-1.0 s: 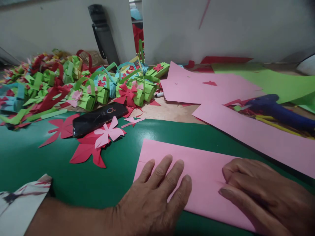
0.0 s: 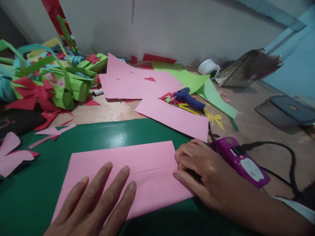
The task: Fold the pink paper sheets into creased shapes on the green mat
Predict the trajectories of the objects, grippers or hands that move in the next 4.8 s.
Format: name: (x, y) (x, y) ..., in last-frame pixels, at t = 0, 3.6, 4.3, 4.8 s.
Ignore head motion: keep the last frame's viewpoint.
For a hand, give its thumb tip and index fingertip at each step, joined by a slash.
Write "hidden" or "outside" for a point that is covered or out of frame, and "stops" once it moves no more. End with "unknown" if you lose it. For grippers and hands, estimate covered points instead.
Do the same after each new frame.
left hand: (116, 222)/(134, 188) (119, 218)/(135, 185) (112, 211)/(145, 201) unknown
right hand: (175, 167)/(182, 176) (173, 170)/(165, 167) outside/(149, 194) (161, 230)/(148, 208)

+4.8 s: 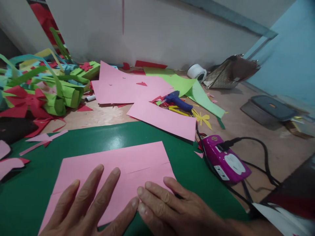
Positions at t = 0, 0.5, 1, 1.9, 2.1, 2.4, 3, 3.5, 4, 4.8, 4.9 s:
creased pink paper sheet: (116, 182) (116, 179) (121, 170) (124, 169) (124, 169) (124, 169) (125, 167) (125, 168) (126, 172) (123, 173) (124, 173)
right hand: (148, 225)/(138, 207) outside/(171, 197) (181, 223)/(167, 198) (166, 221)/(154, 196) (166, 225)/(154, 197) (164, 223)/(154, 193) (164, 217)/(152, 195) (191, 199)/(176, 185) (202, 194)/(184, 191) (180, 187)/(163, 192) (181, 187)/(164, 192)

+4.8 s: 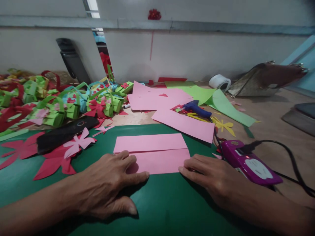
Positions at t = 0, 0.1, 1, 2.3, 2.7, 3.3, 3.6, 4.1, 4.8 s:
creased pink paper sheet: (151, 154) (151, 154) (151, 159) (151, 159) (151, 159) (151, 159) (151, 159) (151, 159) (149, 162)
right hand: (195, 177)/(180, 178) (196, 177)/(181, 178) (201, 171)/(180, 175) (219, 178)/(193, 175) (230, 174)/(207, 177) (162, 137)/(158, 149) (157, 145)/(163, 160) (178, 129)/(181, 139) (182, 139)/(172, 131)

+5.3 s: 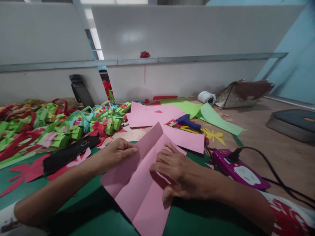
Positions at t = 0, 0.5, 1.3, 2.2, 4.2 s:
creased pink paper sheet: (144, 178) (141, 184) (144, 192) (146, 180) (144, 170)
left hand: (142, 151)/(128, 161) (139, 154)/(128, 165) (136, 159)/(125, 166) (100, 176)/(121, 165) (117, 166)/(110, 147)
right hand: (158, 204)/(159, 179) (159, 210)/(160, 186) (161, 215)/(157, 187) (170, 174)/(165, 180) (169, 161)/(160, 162)

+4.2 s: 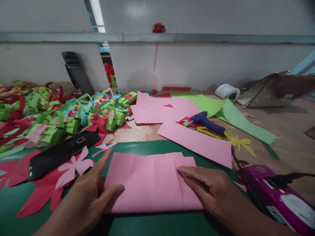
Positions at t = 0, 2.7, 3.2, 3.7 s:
creased pink paper sheet: (153, 183) (164, 199) (164, 199) (159, 202)
left hand: (119, 179)/(111, 150) (170, 235)/(165, 178) (170, 233)/(165, 177) outside/(165, 181)

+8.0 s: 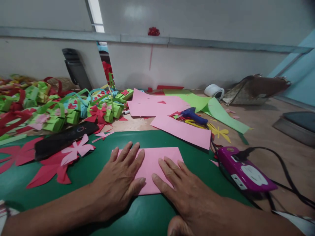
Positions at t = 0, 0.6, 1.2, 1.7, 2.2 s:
left hand: (146, 179)/(145, 154) (135, 206)/(150, 173) (142, 231)/(150, 174) outside/(157, 189) outside/(157, 193)
right hand: outside/(152, 178) (167, 197)/(153, 179) (169, 218)/(155, 180) (165, 234)/(153, 178) outside/(180, 185)

